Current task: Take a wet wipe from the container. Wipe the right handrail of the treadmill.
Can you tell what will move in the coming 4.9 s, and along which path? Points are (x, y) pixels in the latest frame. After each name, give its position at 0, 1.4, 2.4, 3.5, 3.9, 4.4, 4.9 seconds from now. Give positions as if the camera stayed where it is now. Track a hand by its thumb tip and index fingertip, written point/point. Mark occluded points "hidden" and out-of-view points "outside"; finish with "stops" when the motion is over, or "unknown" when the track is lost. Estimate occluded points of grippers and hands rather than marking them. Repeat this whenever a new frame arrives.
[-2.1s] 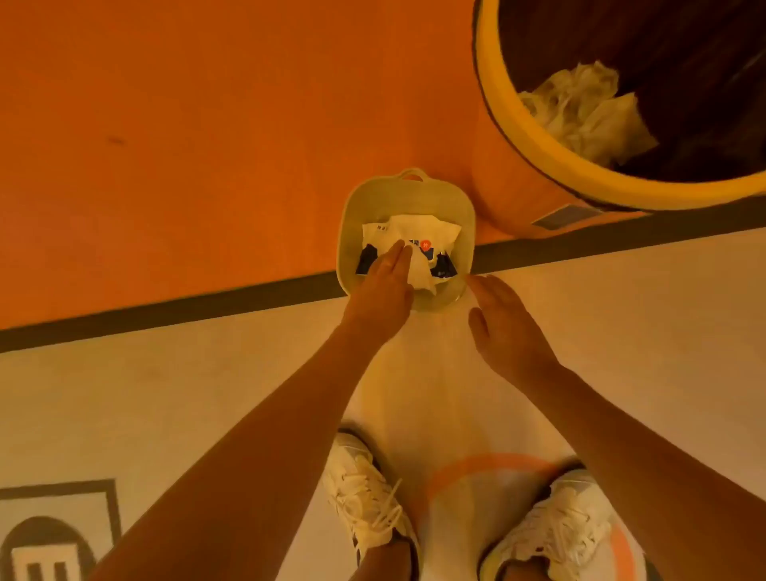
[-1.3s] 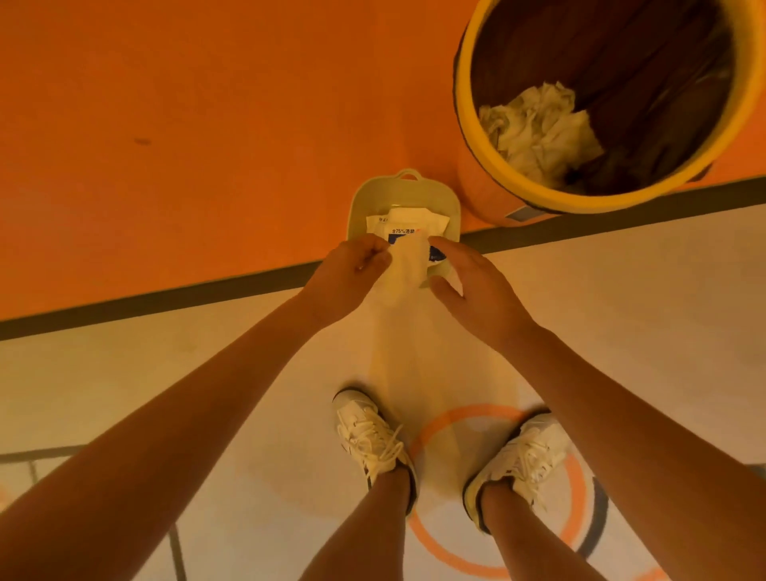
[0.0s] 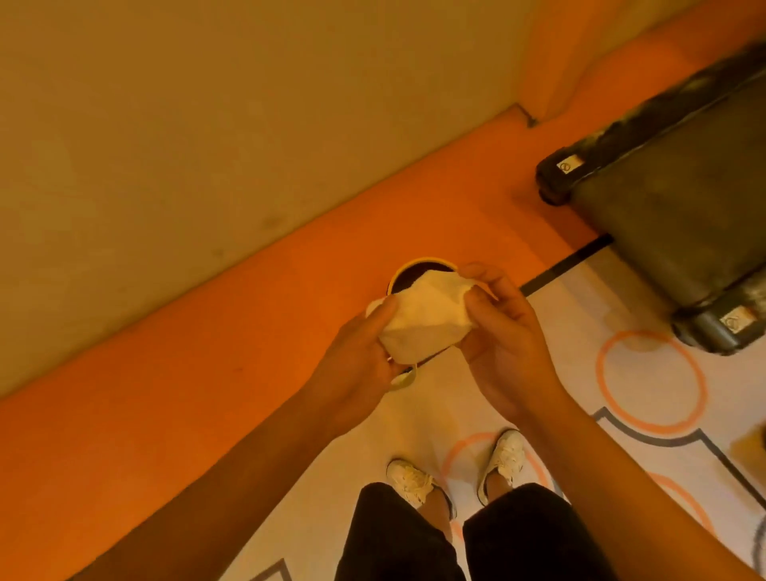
white wet wipe: (425, 316) outside outside outside outside outside outside
left hand: (403, 299)/(420, 290) outside outside outside outside outside outside
right hand: (475, 290)/(466, 274) outside outside outside outside outside outside

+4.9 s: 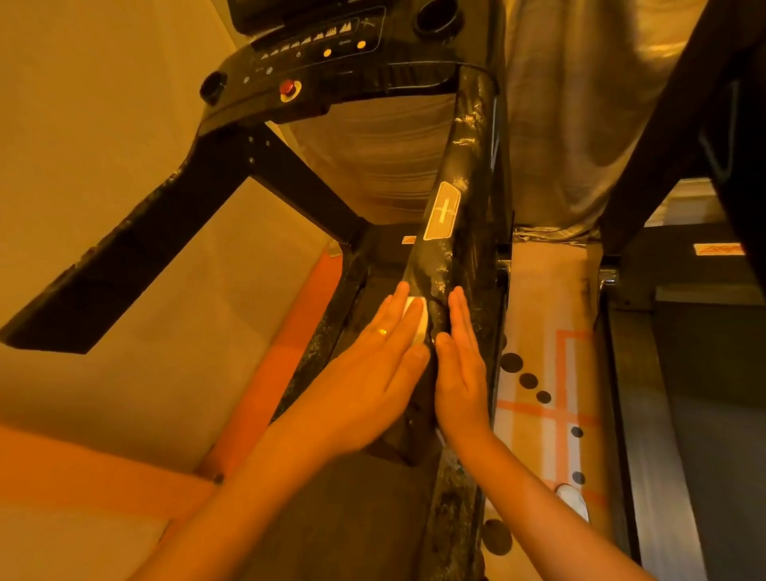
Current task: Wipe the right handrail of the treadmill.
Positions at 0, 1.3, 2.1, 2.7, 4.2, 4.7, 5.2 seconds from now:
white wet wipe: (414, 320) (420, 306) (435, 257) (428, 261) (449, 213) (446, 218) (450, 199)
left hand: (430, 340)/(425, 285) (412, 314)/(429, 278) (435, 260)/(446, 231) (425, 269)/(429, 242) (444, 218)/(451, 191) (439, 223)/(446, 196) (443, 207)/(450, 180)
right hand: (443, 330)/(455, 291) (443, 330)/(455, 289) (444, 331)/(455, 289) (460, 239)/(471, 208) (459, 240)/(470, 208) (460, 236)/(468, 207) (468, 206)/(481, 180)

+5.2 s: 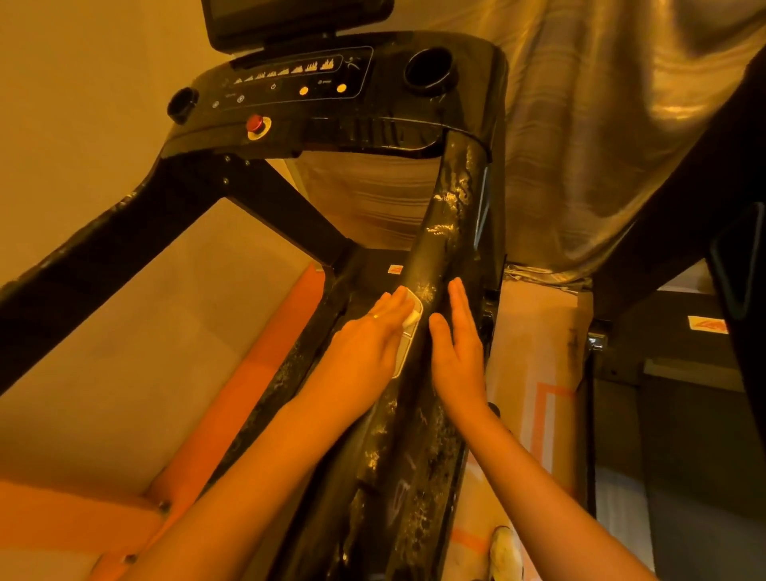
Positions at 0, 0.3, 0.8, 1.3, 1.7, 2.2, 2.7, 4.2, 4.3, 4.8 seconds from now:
white wet wipe: (409, 315) (423, 289) (426, 265) (439, 245) (439, 244) (442, 225) (449, 209) (466, 149) (464, 167) (468, 142)
left hand: (399, 325)/(413, 290) (417, 297)/(427, 266) (426, 273)/(431, 237) (435, 256)/(443, 233) (432, 255)/(442, 230) (439, 233)/(445, 213) (446, 217)/(454, 197) (469, 165)/(466, 139) (460, 180)/(464, 157) (469, 158)/(470, 134)
right hand: (433, 317)/(454, 283) (443, 275)/(456, 244) (445, 275)/(457, 243) (446, 273)/(457, 243) (462, 266)/(476, 239) (458, 254)/(472, 232) stops

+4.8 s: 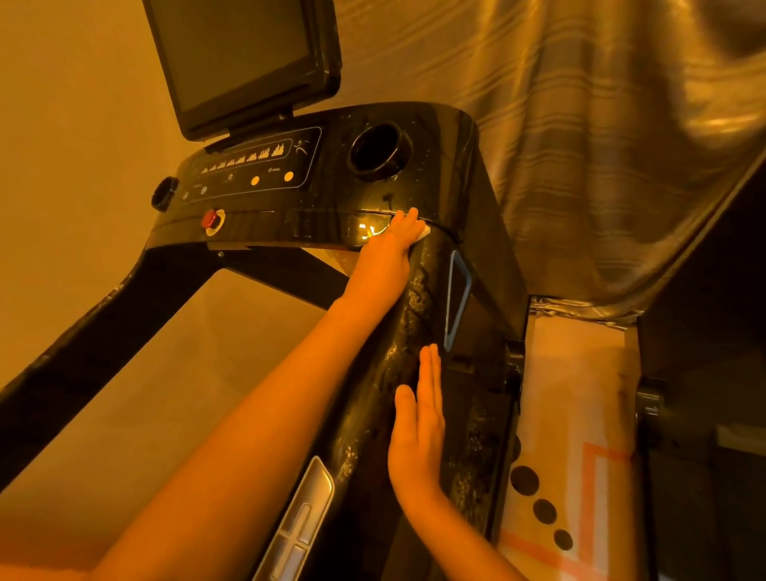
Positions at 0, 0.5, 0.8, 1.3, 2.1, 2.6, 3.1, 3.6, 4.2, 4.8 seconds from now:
white wet wipe: (420, 231) (406, 300) (407, 260) (404, 254) (397, 258) (406, 240) (406, 232) (397, 266) (392, 280) (385, 293)
left hand: (421, 252)/(423, 220) (403, 315)/(409, 286) (415, 276)/(420, 243) (414, 283)/(427, 239) (377, 354)/(382, 309) (381, 358)/(385, 313) (376, 359)/(381, 313) (366, 390)/(373, 343) stops
right hand: (404, 384)/(428, 347) (405, 382)/(427, 346) (405, 383)/(427, 346) (405, 383)/(427, 348) (392, 284)/(393, 240) (401, 267)/(415, 226) (400, 256)/(417, 217) (394, 295)/(406, 251) (388, 304)/(398, 259) (391, 316)/(395, 274)

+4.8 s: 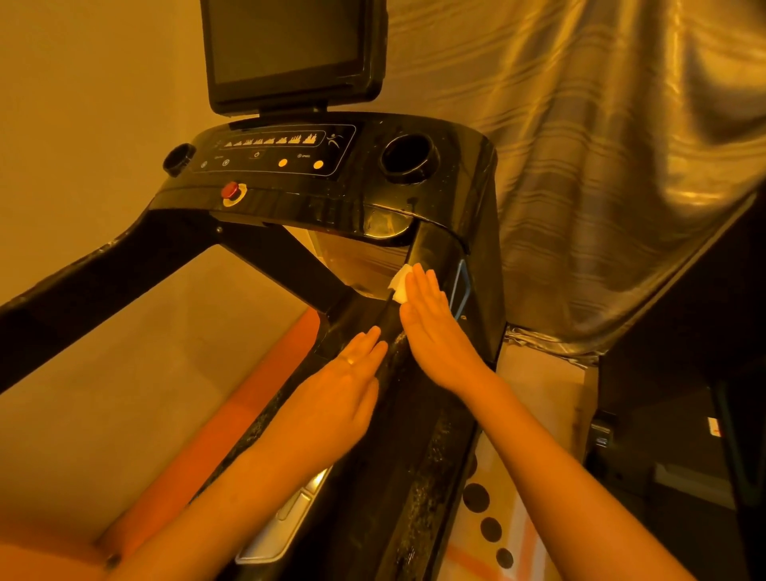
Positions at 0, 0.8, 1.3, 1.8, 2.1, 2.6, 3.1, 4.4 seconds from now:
white wet wipe: (402, 284) (387, 316) (381, 322) (372, 336) (354, 372) (341, 391) (328, 421) (300, 462)
left hand: (378, 370)/(385, 324) (356, 426)/(367, 370) (323, 468)/(342, 408) (323, 466)/(341, 406) (322, 467)/(341, 404) (293, 522)/(310, 452) (290, 525)/(312, 451) outside/(232, 567)
right hand: (405, 305)/(413, 268) (385, 340)/(400, 299) (379, 346)/(397, 308) (378, 357)/(392, 319) (354, 398)/(374, 352) (340, 418)/(361, 370) (334, 443)/(353, 397) (303, 497)/(321, 430)

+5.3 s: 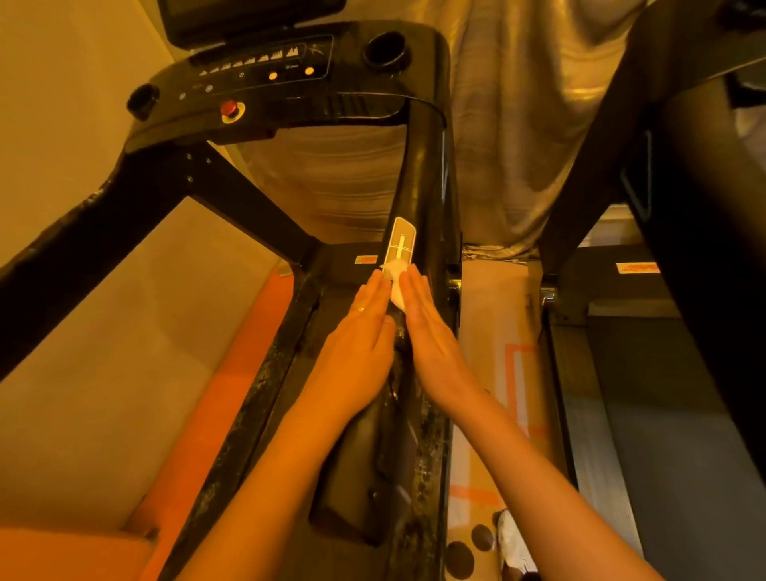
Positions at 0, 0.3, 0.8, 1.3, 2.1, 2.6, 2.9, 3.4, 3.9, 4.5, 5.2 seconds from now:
white wet wipe: (397, 285) (401, 312) (395, 321) (390, 352) (374, 419) (366, 477) (381, 409) (408, 248) (425, 148) (426, 127) (433, 127)
left hand: (387, 312)/(386, 266) (392, 308)/(391, 264) (392, 303)/(382, 265) (387, 304)/(386, 269) (388, 306)/(399, 278) (386, 305)/(388, 270) (385, 306)/(401, 292) (401, 265)/(399, 232) (427, 187)/(417, 164) (430, 178)/(419, 151) (428, 184)/(419, 154)
right hand: (406, 305)/(407, 271) (410, 332)/(410, 294) (411, 344)/(404, 304) (401, 372)/(397, 323) (373, 449)/(386, 380) (353, 546)/(380, 452) (385, 446)/(394, 378) (419, 249)/(419, 227) (427, 152)/(432, 139) (422, 139)/(433, 119) (423, 138)/(439, 120)

